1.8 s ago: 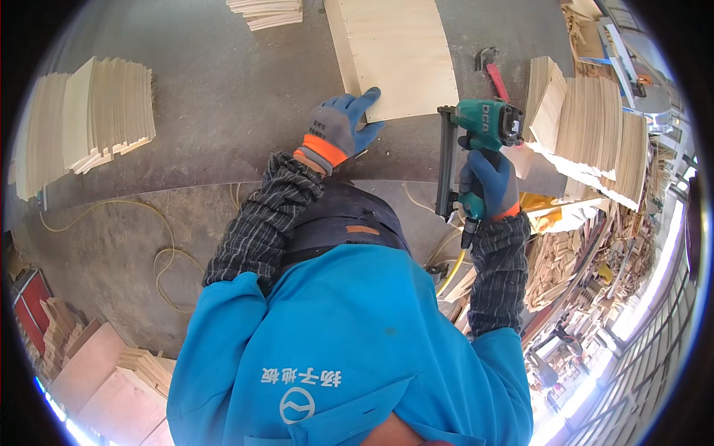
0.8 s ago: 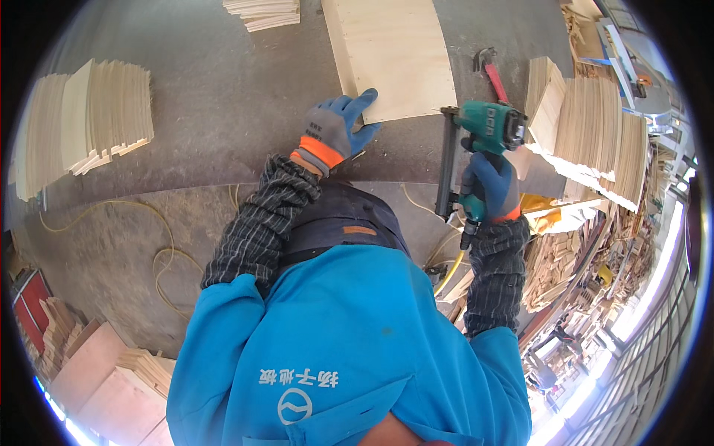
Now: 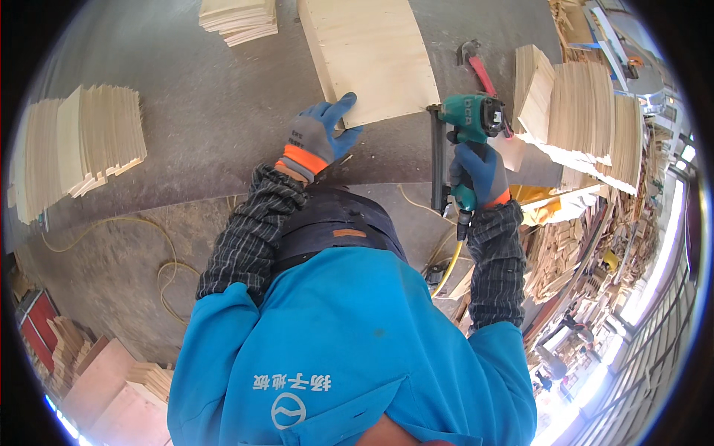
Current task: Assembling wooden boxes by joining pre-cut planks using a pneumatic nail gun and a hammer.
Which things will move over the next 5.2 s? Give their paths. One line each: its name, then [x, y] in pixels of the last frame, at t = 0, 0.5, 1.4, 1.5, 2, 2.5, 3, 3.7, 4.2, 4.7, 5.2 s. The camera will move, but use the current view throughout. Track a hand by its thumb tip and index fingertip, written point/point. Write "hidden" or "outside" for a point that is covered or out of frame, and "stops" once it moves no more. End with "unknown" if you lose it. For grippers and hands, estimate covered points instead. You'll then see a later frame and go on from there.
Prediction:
teal pneumatic nail gun: [464, 134] [499, 183] [542, 228] [544, 234] [473, 282] [391, 306] [387, 302] [378, 301] [381, 298] [423, 296] [531, 297]
open plywood box: [370, 58] [563, 181] stops
left hand: [357, 128]/[353, 98] [402, 197]/[399, 152] [442, 240]/[455, 209] [440, 241]/[452, 214] [481, 144]/[487, 145] [460, 117]/[462, 120] [459, 112]/[456, 112] [457, 113]/[460, 111] [464, 115]/[469, 114] [507, 147]/[507, 145] [521, 186]/[513, 186]
right hand: [463, 147]/[455, 142] [508, 201]/[482, 173] [539, 241]/[531, 224] [542, 244]/[533, 234] [468, 281]/[465, 280] [386, 306]/[379, 305] [378, 299]/[374, 298] [369, 296]/[365, 295] [371, 294]/[366, 293] [417, 292]/[416, 290] [525, 296]/[523, 290]

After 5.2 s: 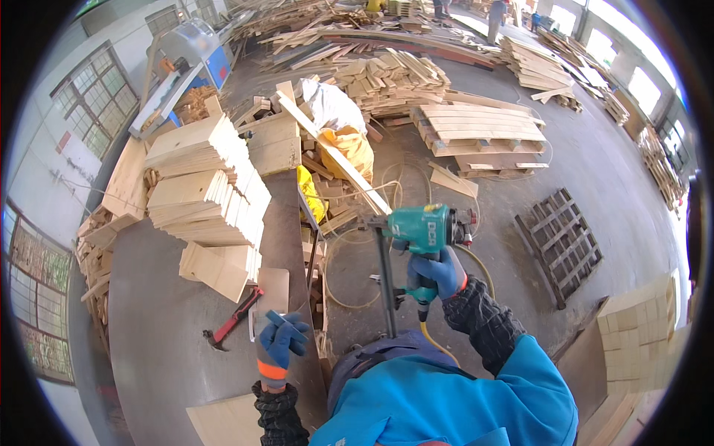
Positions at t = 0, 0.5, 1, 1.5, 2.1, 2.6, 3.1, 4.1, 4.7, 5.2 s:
teal pneumatic nail gun: [419, 243] [367, 255] [368, 260] [369, 256] [366, 257] [365, 266] [357, 291] [268, 409] [260, 405] [261, 408]
open plywood box: [226, 424] [226, 424] [226, 424] [226, 424] [226, 424] [226, 424] [226, 424] outside outside outside
strip of nails: [274, 319] [291, 326] [328, 281] [337, 272] [339, 271] hidden hidden hidden hidden hidden
left hand: [289, 323]/[298, 316] [288, 322]/[295, 313] [337, 296]/[331, 301] [340, 285]/[334, 289] [336, 282]/[331, 290] [323, 259]/[338, 267] [360, 370]/[341, 360] [282, 423]/[252, 421] stops
right hand: [418, 265]/[412, 263] [388, 258]/[352, 262] [393, 257]/[355, 269] [399, 255]/[362, 268] [397, 256]/[360, 270] [385, 255]/[356, 264] [371, 271]/[346, 280] [286, 410]/[282, 401] [277, 406]/[277, 400] [276, 408]/[276, 401]

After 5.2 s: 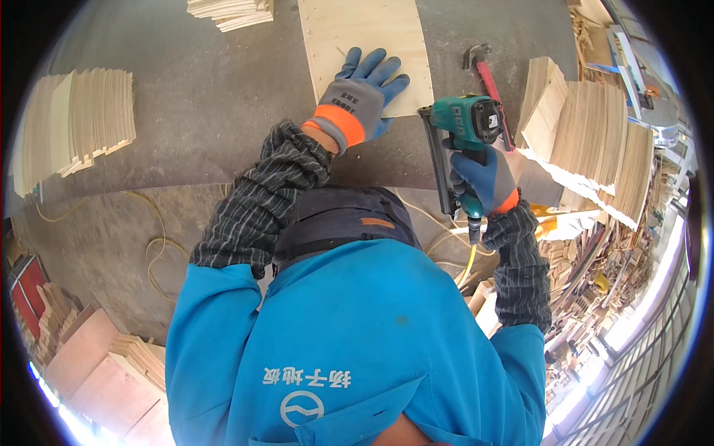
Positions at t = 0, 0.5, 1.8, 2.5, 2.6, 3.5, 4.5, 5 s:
teal pneumatic nail gun: [461, 136] [461, 136] [471, 64] [455, 52] [455, 52] hidden hidden hidden
open plywood box: [365, 47] hidden [364, 31] [368, 33] [361, 34] [264, 245] [241, 420] [231, 414]
right hand: [457, 157]/[447, 145] [458, 157]/[447, 145] [465, 82]/[472, 79] [433, 80]/[437, 69] [428, 74]/[419, 74] [327, 222]/[316, 191] [236, 399]/[225, 395] [231, 396]/[227, 396]

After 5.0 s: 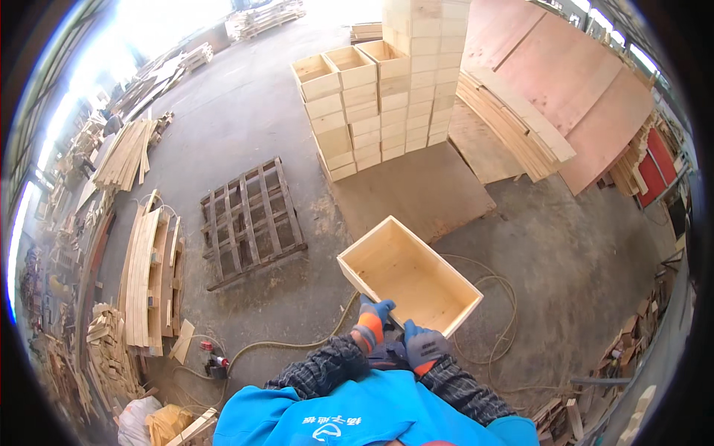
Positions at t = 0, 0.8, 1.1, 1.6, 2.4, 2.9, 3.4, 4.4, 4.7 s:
open plywood box: [409, 279] [403, 137] [392, 68] [380, 36] [381, 38] [381, 39] [375, 35] hidden hidden
left hand: [396, 294]/[382, 292] [392, 171]/[383, 160] [394, 101]/[381, 98] [371, 160]/[367, 162] [375, 170]/[372, 172] [372, 179]/[368, 181] [355, 198]/[351, 200] outside outside
right hand: [402, 337]/[412, 329] [447, 196]/[442, 182] [432, 122]/[427, 111] [400, 60]/[402, 54] [399, 60]/[402, 54] [402, 61]/[402, 53] [386, 127]/[377, 115] [313, 343]/[301, 354] [292, 387]/[284, 399]

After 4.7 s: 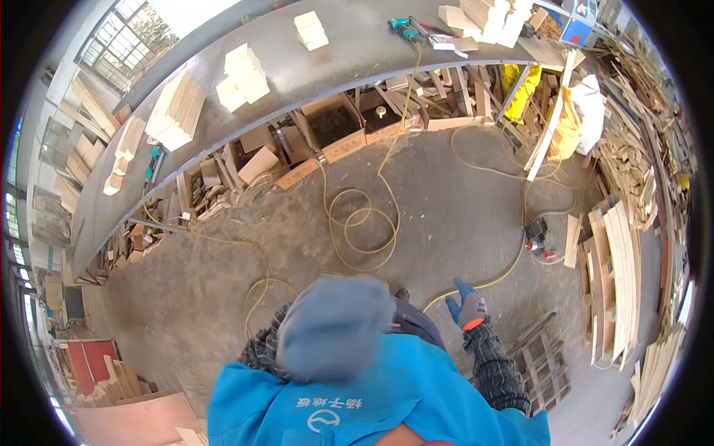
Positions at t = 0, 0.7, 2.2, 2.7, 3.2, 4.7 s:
short plywood plank: hidden hidden [227, 73] [276, 35] [348, 49] [324, 46]
long plywood plank: hidden hidden [466, 26] [466, 26] [462, 23] [347, 7]
left hand: [362, 352]/[366, 345] [391, 123]/[390, 112] [240, 76]/[218, 80] [285, 37]/[271, 41] [336, 40]/[352, 58] [312, 48]/[319, 44]
right hand: [449, 301]/[458, 281] [450, 212]/[459, 204] [486, 132]/[495, 131] [467, 69]/[478, 66] [461, 36]/[470, 32] [363, 1]/[356, 5]

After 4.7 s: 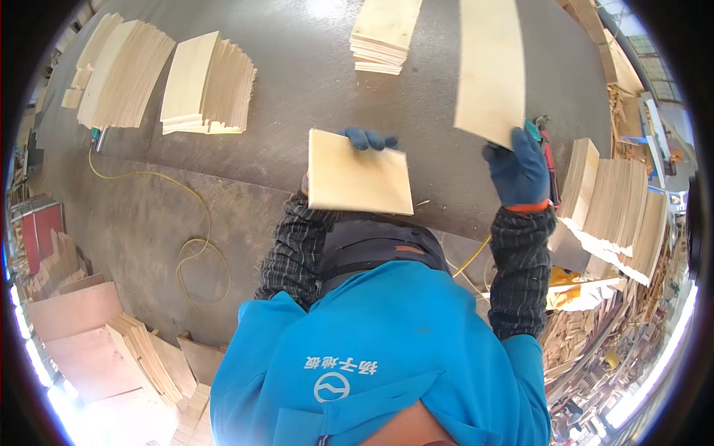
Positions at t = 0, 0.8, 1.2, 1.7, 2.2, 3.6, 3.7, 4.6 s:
short plywood plank: [359, 173] [361, 178] [352, 184] [382, 130] [398, 141] [411, 150] stops
long plywood plank: [491, 67] [490, 85] [529, 90] [491, 86] [423, 61] [416, 74] [416, 74] [417, 82]
left hand: [335, 163]/[358, 146] [346, 153]/[346, 164] [310, 173]/[327, 168] [359, 139]/[362, 127] [380, 145]/[382, 130] [390, 139]/[387, 132] [387, 140]/[384, 131] [384, 150]/[383, 140]
right hand: [524, 132]/[506, 114] [519, 153]/[501, 133] [544, 166]/[534, 141] [522, 161]/[508, 144] [449, 121]/[439, 111] [443, 151]/[447, 127] [446, 153]/[446, 128] [443, 157]/[440, 140]

